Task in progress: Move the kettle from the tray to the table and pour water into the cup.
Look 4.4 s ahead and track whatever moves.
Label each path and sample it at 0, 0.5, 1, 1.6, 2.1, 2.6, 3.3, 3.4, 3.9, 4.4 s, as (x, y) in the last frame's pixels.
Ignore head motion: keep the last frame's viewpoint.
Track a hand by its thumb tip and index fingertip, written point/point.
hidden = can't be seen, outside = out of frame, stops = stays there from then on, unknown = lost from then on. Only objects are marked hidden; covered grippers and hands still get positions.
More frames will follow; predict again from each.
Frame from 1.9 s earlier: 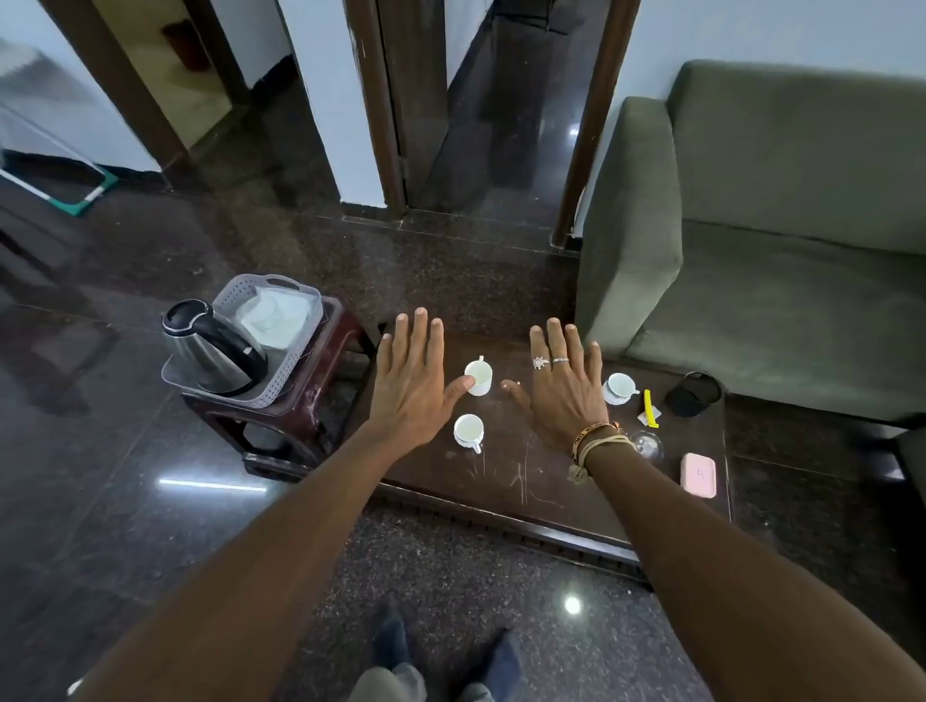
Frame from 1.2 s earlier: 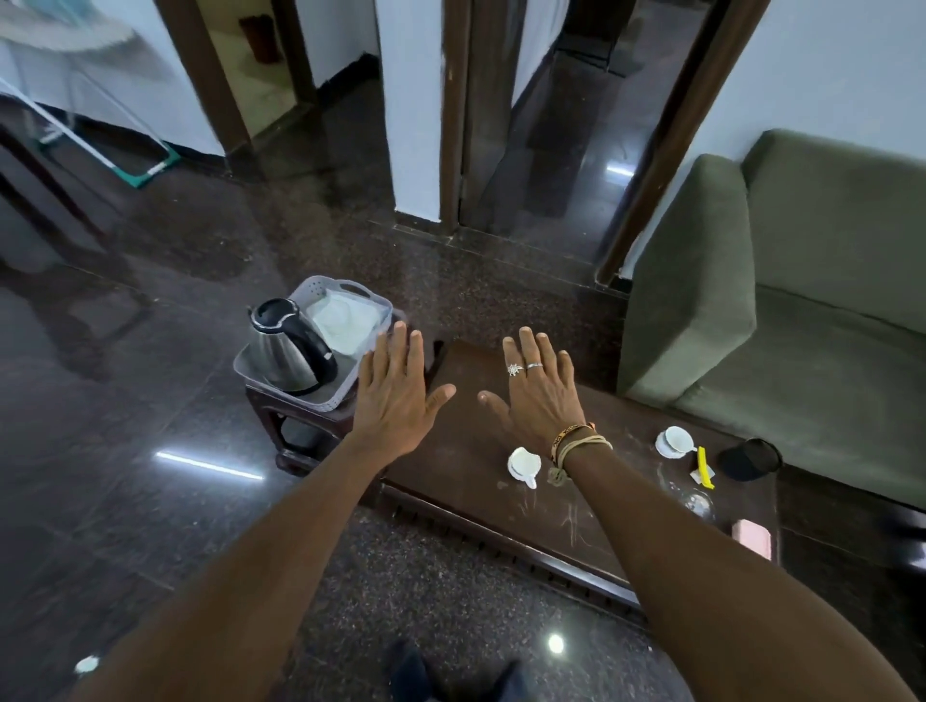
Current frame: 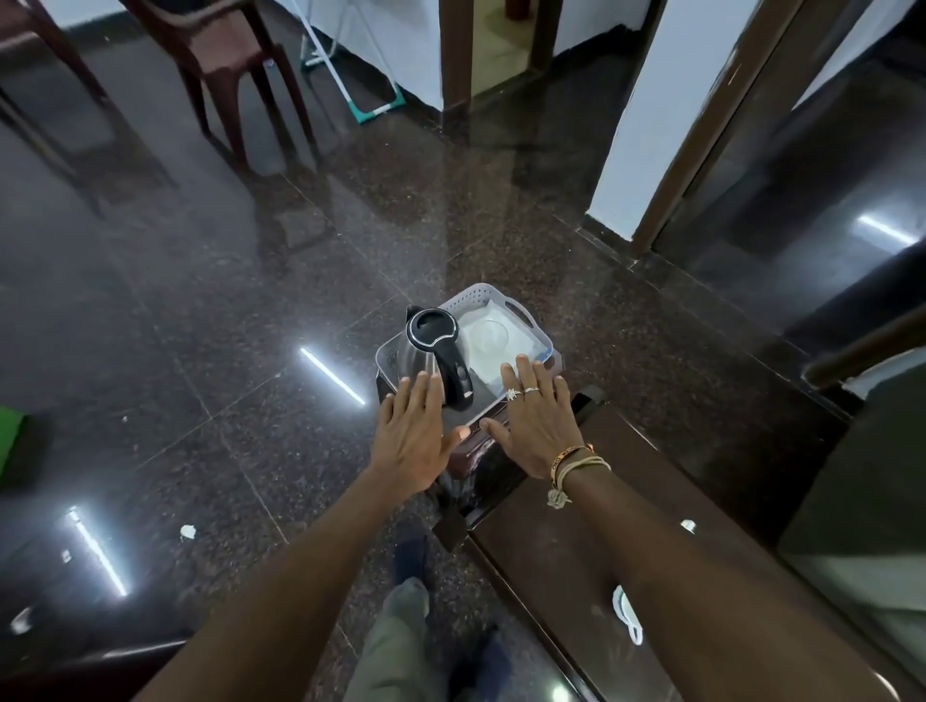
clear drinking glass: (491, 336) (491, 336) (494, 338) (499, 341) (507, 337) (570, 303) (686, 507) (745, 540) outside (854, 698)
left hand: (469, 422)/(431, 372) (494, 324)/(473, 289) (507, 351)/(495, 303) (478, 363)/(484, 313) (485, 347)/(496, 315) (548, 333)/(563, 285) (640, 540)/(678, 492) (686, 569)/(740, 518) outside/(827, 670) outside/(861, 669)
right hand: (484, 417)/(510, 364) (514, 329)/(548, 289) (503, 353)/(536, 325) (491, 363)/(510, 332) (490, 354)/(506, 334) (548, 328)/(570, 291) (640, 529)/(691, 496) (692, 561)/(751, 529) outside outside

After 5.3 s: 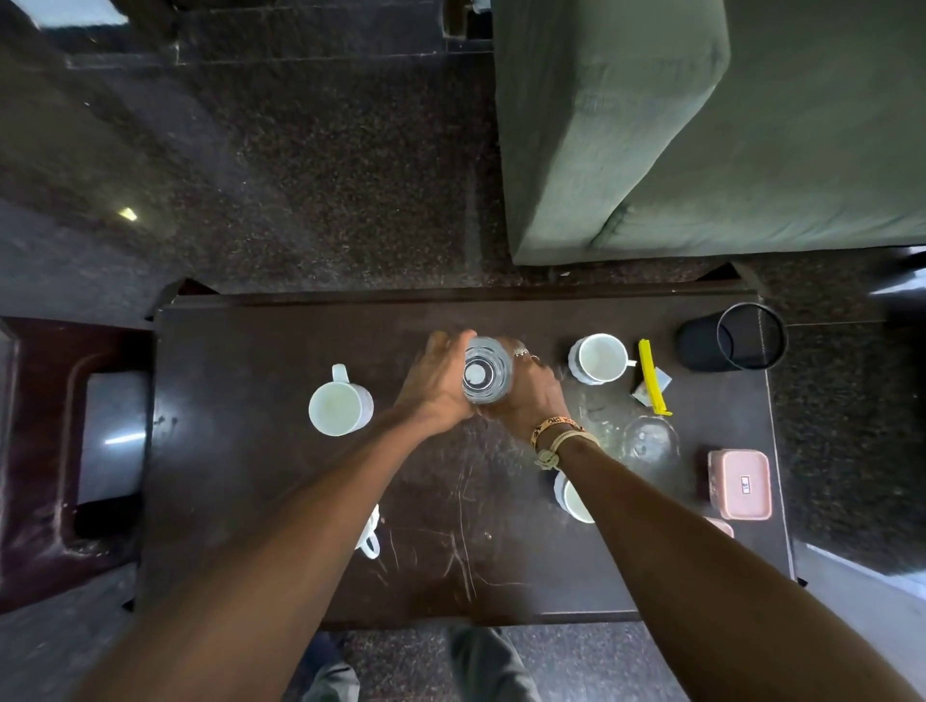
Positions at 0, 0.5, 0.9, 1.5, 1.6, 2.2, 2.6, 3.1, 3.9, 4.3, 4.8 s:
left hand: (479, 410)/(473, 337) (437, 433)/(412, 347) (241, 477)/(206, 376) unknown
right hand: (477, 404)/(490, 350) (446, 429)/(526, 332) (174, 483)/(337, 307) unknown

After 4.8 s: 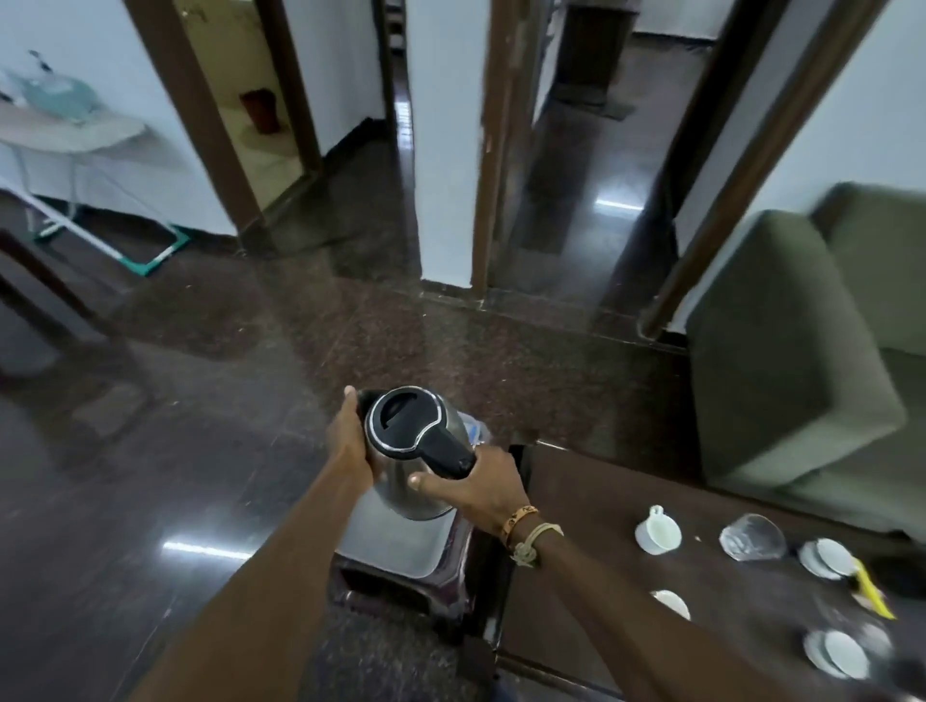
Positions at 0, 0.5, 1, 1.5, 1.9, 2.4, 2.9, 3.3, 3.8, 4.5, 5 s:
steel kettle with black lid and handle: (414, 449) (530, 512) (764, 654) outside outside outside outside (907, 592) (884, 594) (863, 593) (837, 602)
left hand: (355, 388)/(393, 406) (498, 418)/(520, 445) (733, 525)/(740, 560) outside/(921, 618) outside outside (880, 507)/(896, 540) (842, 517)/(878, 542) (835, 522)/(849, 542) (832, 513)/(830, 544) (797, 544)/(813, 558)
right hand: (413, 476)/(463, 486) (549, 513)/(577, 579) (846, 691)/outside outside outside outside outside outside outside/(913, 634) outside/(887, 637) (895, 611)/(865, 644)

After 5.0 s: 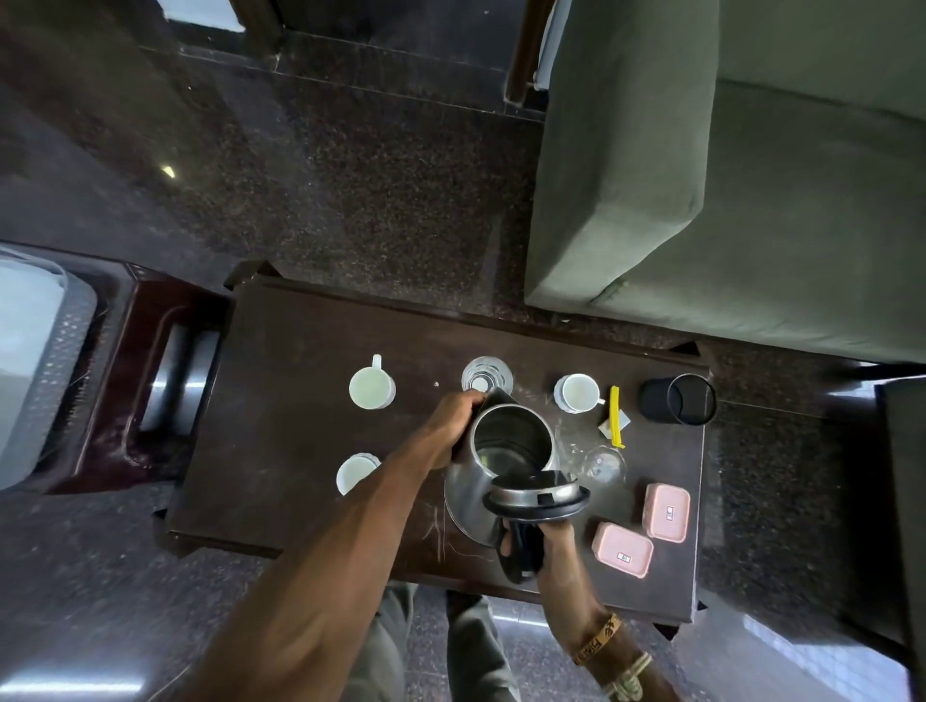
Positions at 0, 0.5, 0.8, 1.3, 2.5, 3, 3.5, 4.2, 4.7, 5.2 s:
steel kettle with black lid and handle: (502, 470) (493, 463) (487, 463) (473, 473) (474, 500) (476, 503) (473, 509) stops
left hand: (490, 401)/(498, 418) (484, 398)/(497, 413) (478, 397)/(488, 411) (473, 401)/(477, 416) (475, 400)/(467, 424) (479, 405)/(478, 426) (472, 409)/(470, 429) stops
right hand: (522, 498)/(501, 523) (508, 470)/(486, 491) (513, 448)/(483, 482) (517, 414)/(478, 467) (530, 417)/(485, 476) (532, 418)/(486, 474) (527, 422)/(484, 480) stops

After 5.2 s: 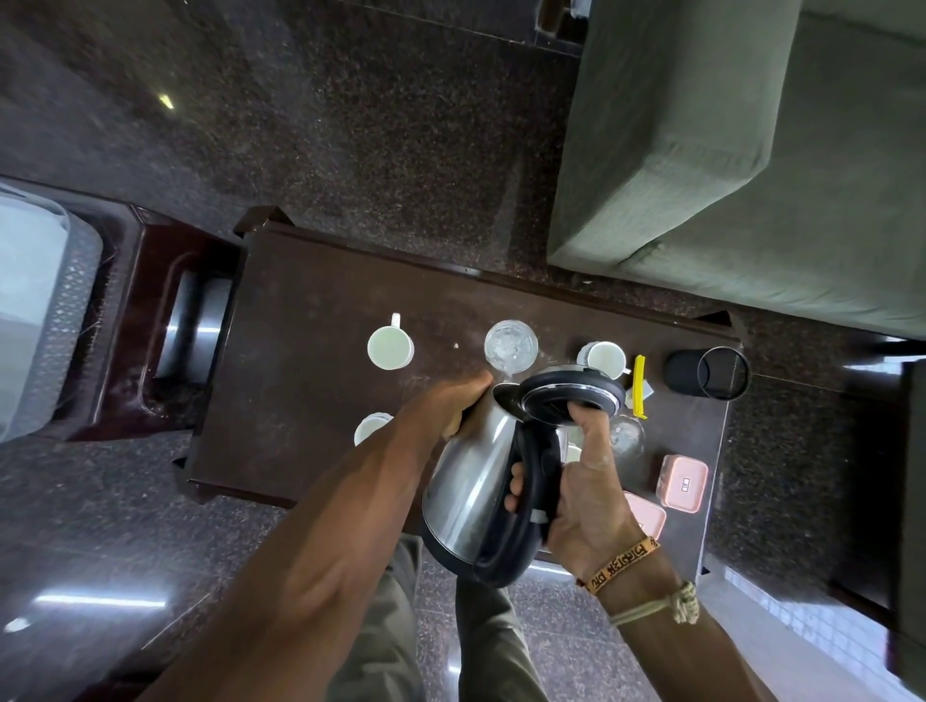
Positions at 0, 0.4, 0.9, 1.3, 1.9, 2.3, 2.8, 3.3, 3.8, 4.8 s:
steel kettle with black lid and handle: (493, 479) (493, 473) (511, 460) (537, 477) (558, 592) outside outside outside outside outside
left hand: (492, 378)/(492, 399) (495, 373)/(493, 392) (508, 369)/(509, 385) (520, 369)/(524, 392) (521, 407)/(532, 416) (271, 501)/(322, 491) outside outside outside outside
right hand: (566, 400)/(513, 456) (568, 404)/(510, 458) (582, 442)/(510, 481) (604, 474)/(526, 474) (642, 648)/(533, 645) outside outside outside outside outside

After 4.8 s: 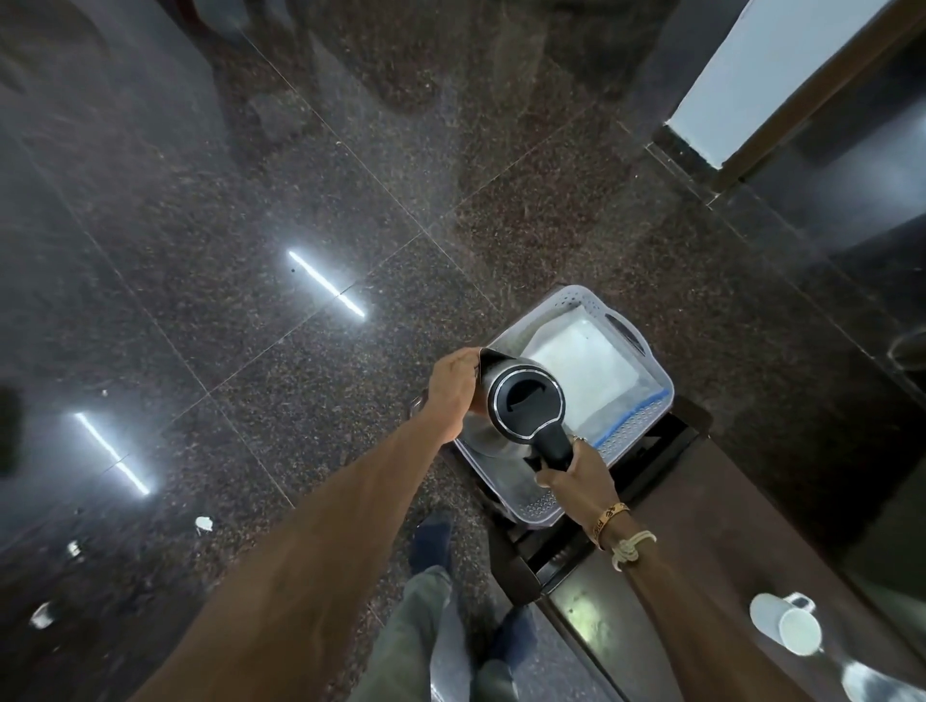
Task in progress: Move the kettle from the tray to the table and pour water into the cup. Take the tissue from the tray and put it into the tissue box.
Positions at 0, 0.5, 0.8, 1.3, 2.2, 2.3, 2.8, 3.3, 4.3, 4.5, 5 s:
left hand: (480, 364)/(500, 359) (491, 360)/(510, 363) (488, 357)/(497, 354) (823, 444)/(788, 395) outside outside outside outside (704, 506)/(687, 448) (680, 475)/(669, 422) (670, 403)/(658, 361)
right hand: (539, 481)/(548, 464) (546, 475)/(553, 462) (533, 467)/(566, 455) (797, 576)/(894, 537) outside outside outside outside (755, 562)/(776, 535) (719, 512)/(739, 491) (680, 445)/(699, 425)

